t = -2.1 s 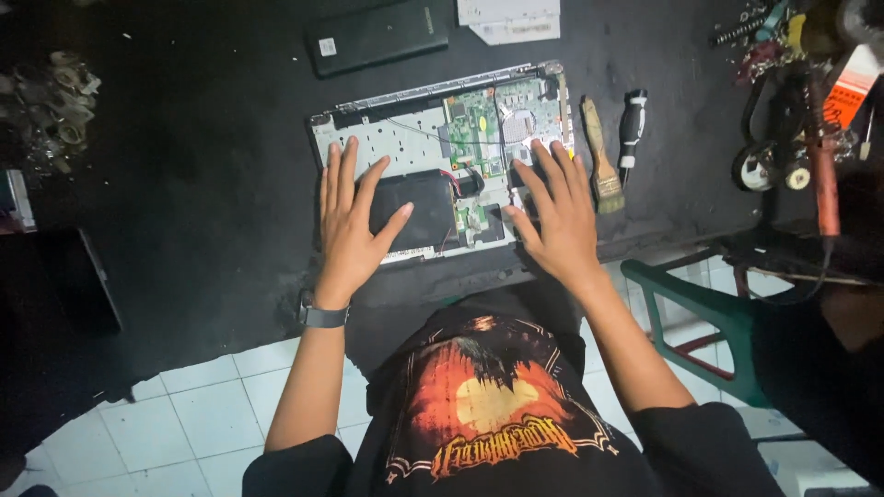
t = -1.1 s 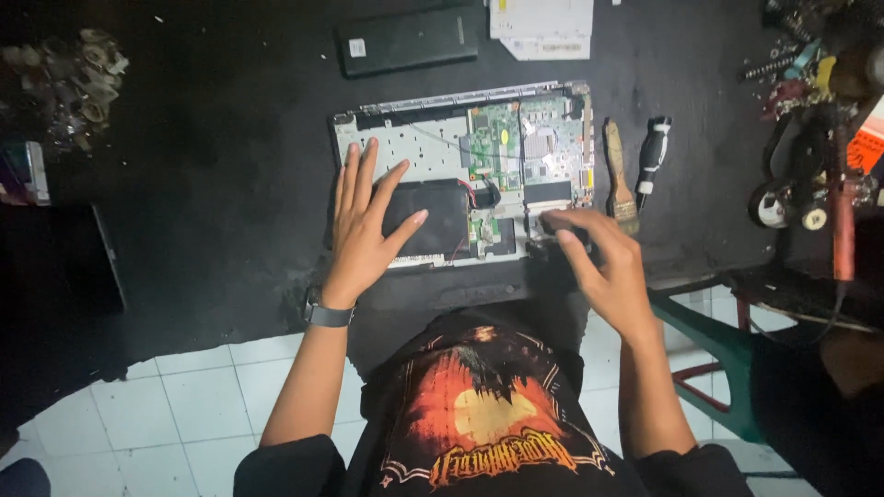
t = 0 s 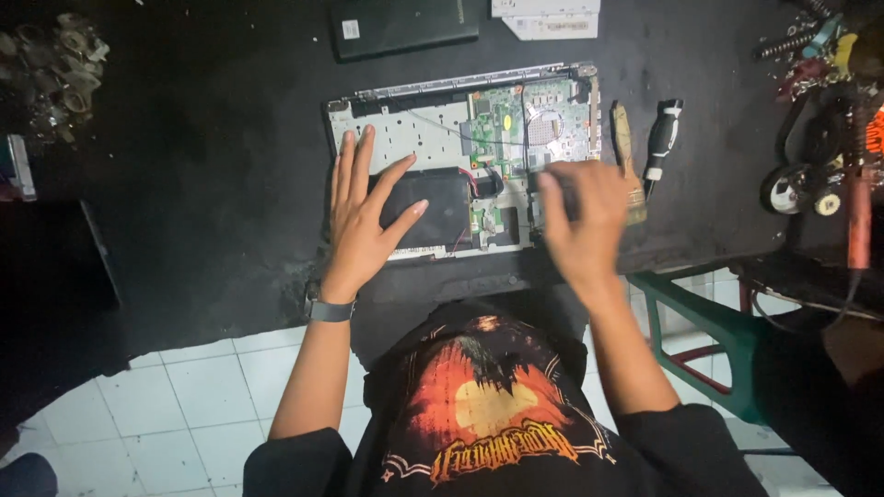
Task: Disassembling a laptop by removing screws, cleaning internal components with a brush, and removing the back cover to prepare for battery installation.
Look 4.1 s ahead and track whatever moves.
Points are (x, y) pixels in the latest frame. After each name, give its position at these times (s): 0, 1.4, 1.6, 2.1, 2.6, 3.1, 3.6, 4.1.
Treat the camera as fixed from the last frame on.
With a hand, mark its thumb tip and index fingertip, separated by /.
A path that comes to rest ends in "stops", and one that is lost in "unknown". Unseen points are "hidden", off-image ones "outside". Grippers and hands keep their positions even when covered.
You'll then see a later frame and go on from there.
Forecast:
wooden-handled paintbrush: (627, 159) (627, 159) (627, 159) (627, 159) (627, 159) (627, 159) (627, 159) (629, 139)
left hand: (427, 201)/(416, 156) (425, 199)/(414, 157) (425, 200)/(414, 158) (426, 200)/(415, 158) (426, 200)/(415, 158) (422, 197)/(415, 154) (402, 177)/(397, 174) (387, 178)/(394, 179)
right hand: (541, 176)/(545, 173) (492, 169)/(494, 169) (493, 169)/(494, 169) (491, 168)/(491, 170) (490, 169)/(493, 169) (484, 168)/(489, 172) (607, 135)/(618, 132) (625, 144)/(643, 155)

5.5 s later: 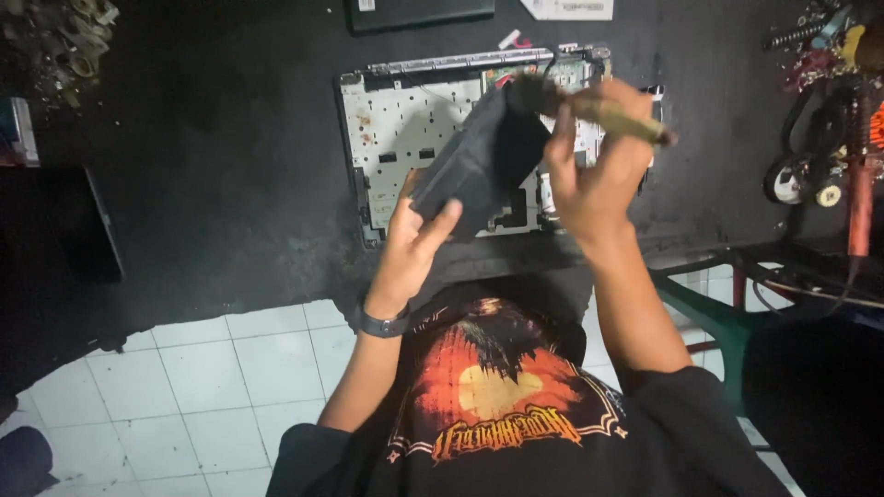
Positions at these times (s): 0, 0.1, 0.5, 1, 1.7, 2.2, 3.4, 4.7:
flat black laptop battery with cable: (479, 162) (474, 155) (473, 148) (478, 153) (488, 147) (476, 154) (452, 140) (470, 167)
wooden-handled paintbrush: (594, 110) (518, 192) (504, 226) (624, 180) (476, 234) (521, 172) (658, 93) (540, 246)
left hand: (447, 199)/(444, 170) (416, 186)/(428, 160) (389, 186)/(421, 163) (389, 187)/(424, 159) (403, 194)/(447, 162) (402, 190)/(426, 160) (406, 167)/(410, 147) (470, 177)/(462, 168)
right hand: (550, 129)/(558, 123) (509, 189)/(526, 186) (492, 237)/(498, 218) (553, 187)/(563, 181) (471, 219)/(485, 214) (476, 201)/(488, 191) (617, 112)/(623, 89) (540, 205)/(547, 201)

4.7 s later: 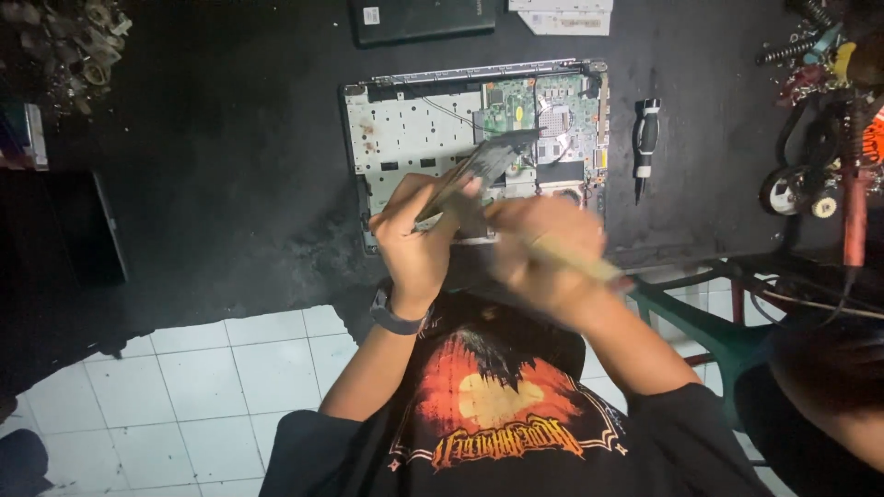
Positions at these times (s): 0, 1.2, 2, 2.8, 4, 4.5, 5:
flat black laptop battery with cable: (472, 174) (489, 204) (468, 180) (485, 184) (467, 151) (452, 156) (467, 183)
wooden-handled paintbrush: (539, 244) (587, 188) (515, 246) (543, 167) (503, 235) (548, 221) (611, 146)
left hand: (472, 183)/(465, 174) (464, 223)/(448, 195) (432, 216)/(425, 198) (495, 242)/(484, 202) (426, 177)/(453, 153) (411, 177)/(435, 151) (454, 202)/(455, 178)
right hand: (541, 212)/(548, 208) (551, 193)/(571, 198) (493, 234)/(508, 241) (506, 140)/(527, 164) (474, 209)/(489, 215) (525, 190)/(533, 201) (569, 126)/(571, 146)

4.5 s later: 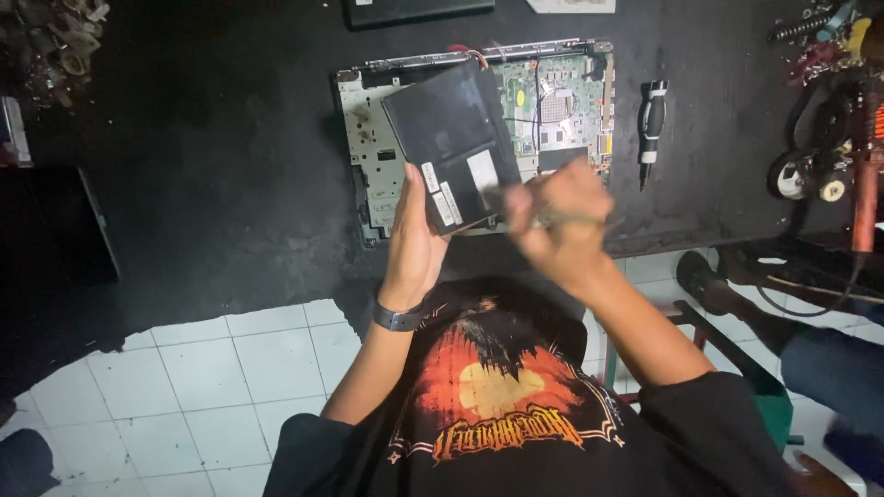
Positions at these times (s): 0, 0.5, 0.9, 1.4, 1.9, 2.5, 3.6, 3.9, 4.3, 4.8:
flat black laptop battery with cable: (449, 148) (465, 176) (443, 170) (452, 168) (464, 166) (430, 136) (450, 146) (459, 156) (469, 178) (469, 187)
wooden-handled paintbrush: (550, 214) (615, 136) (628, 128) (596, 141) (612, 127) (585, 171) (567, 200) (569, 184) (595, 133) (595, 95)
left hand: (407, 172)/(431, 143) (452, 197)/(453, 171) (429, 191)/(430, 167) (437, 188)/(440, 168) (444, 187)/(438, 159) (418, 161)/(412, 133) (394, 186)/(430, 144) (422, 199)/(443, 158) (476, 223)/(468, 184) (472, 227)/(462, 182)
right hand: (526, 182)/(533, 193) (571, 116)/(573, 136) (607, 109)/(600, 138) (584, 115)/(576, 146) (626, 109)/(598, 127) (578, 148)/(565, 171) (519, 170)/(538, 194) (508, 158)/(532, 177) (536, 113)/(540, 129) (535, 84)/(539, 112)

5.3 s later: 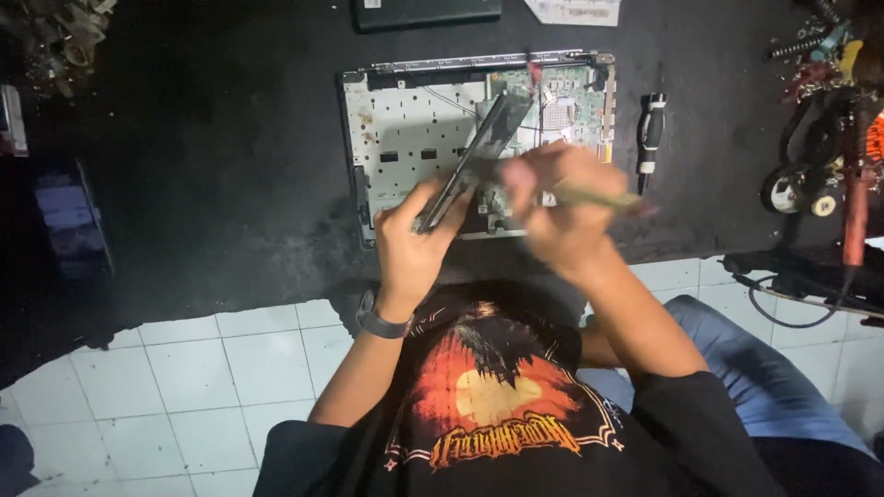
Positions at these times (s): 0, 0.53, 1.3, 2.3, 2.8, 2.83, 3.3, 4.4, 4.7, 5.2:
flat black laptop battery with cable: (472, 160) (474, 159) (459, 164) (489, 181) (495, 159) (494, 159) (504, 161) (496, 155) (459, 142) (513, 125)
wooden-handled paintbrush: (564, 189) (594, 146) (632, 161) (620, 128) (609, 140) (607, 142) (651, 141) (673, 119) (615, 134) (586, 155)
left hand: (467, 201)/(456, 196) (473, 193)/(469, 176) (460, 182)/(453, 161) (480, 186)/(448, 174) (470, 217)/(462, 196) (466, 214)/(462, 198) (479, 199)/(446, 224) (470, 197)/(434, 226) (436, 192)/(442, 191) (495, 245)/(496, 184)
right hand: (510, 164)/(521, 177) (543, 135)/(546, 148) (593, 151)/(585, 139) (590, 134)/(575, 136) (581, 129)/(573, 154) (576, 132)/(568, 148) (612, 142)/(614, 115) (642, 100)/(631, 111) (593, 124)/(564, 137) (550, 142)/(542, 146)

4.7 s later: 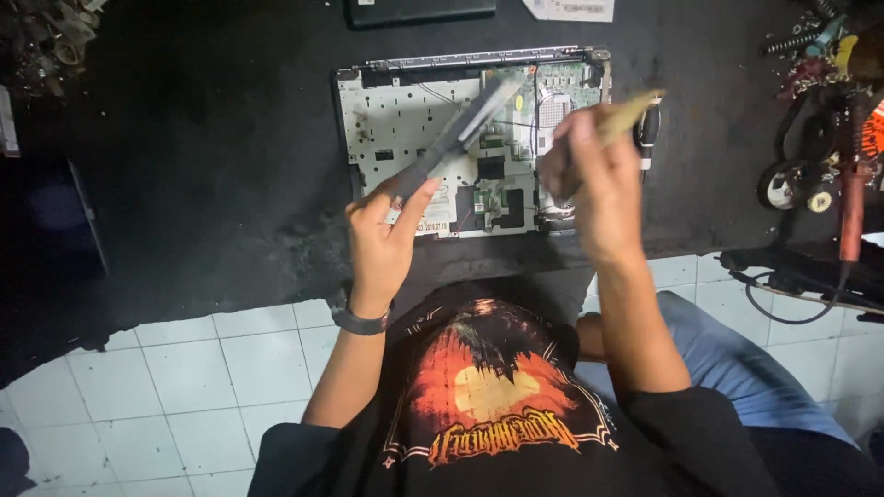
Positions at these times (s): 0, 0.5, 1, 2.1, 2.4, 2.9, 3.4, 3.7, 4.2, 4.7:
flat black laptop battery with cable: (453, 141) (506, 124) (487, 168) (483, 183) (484, 186) (483, 180) (462, 174) (464, 171) (452, 164) (474, 193)
wooden-handled paintbrush: (608, 131) (580, 153) (591, 160) (608, 170) (601, 192) (607, 180) (616, 154) (611, 150) (517, 213) (585, 137)
left hand: (431, 191)/(436, 190) (490, 244)/(490, 182) (448, 188)/(438, 155) (435, 193)/(435, 166) (424, 207)/(425, 182) (436, 192)/(434, 162) (442, 193)/(426, 169) (442, 187)/(420, 157) (423, 191)/(400, 160) (449, 208)/(445, 197)
right hand: (586, 122)/(557, 135) (544, 140)/(536, 144) (536, 156)/(541, 162) (540, 175)/(545, 178) (544, 188)/(545, 205) (557, 172)/(555, 199) (572, 136)/(574, 145) (559, 131)/(560, 149) (487, 204)/(496, 221) (540, 101)/(545, 138)

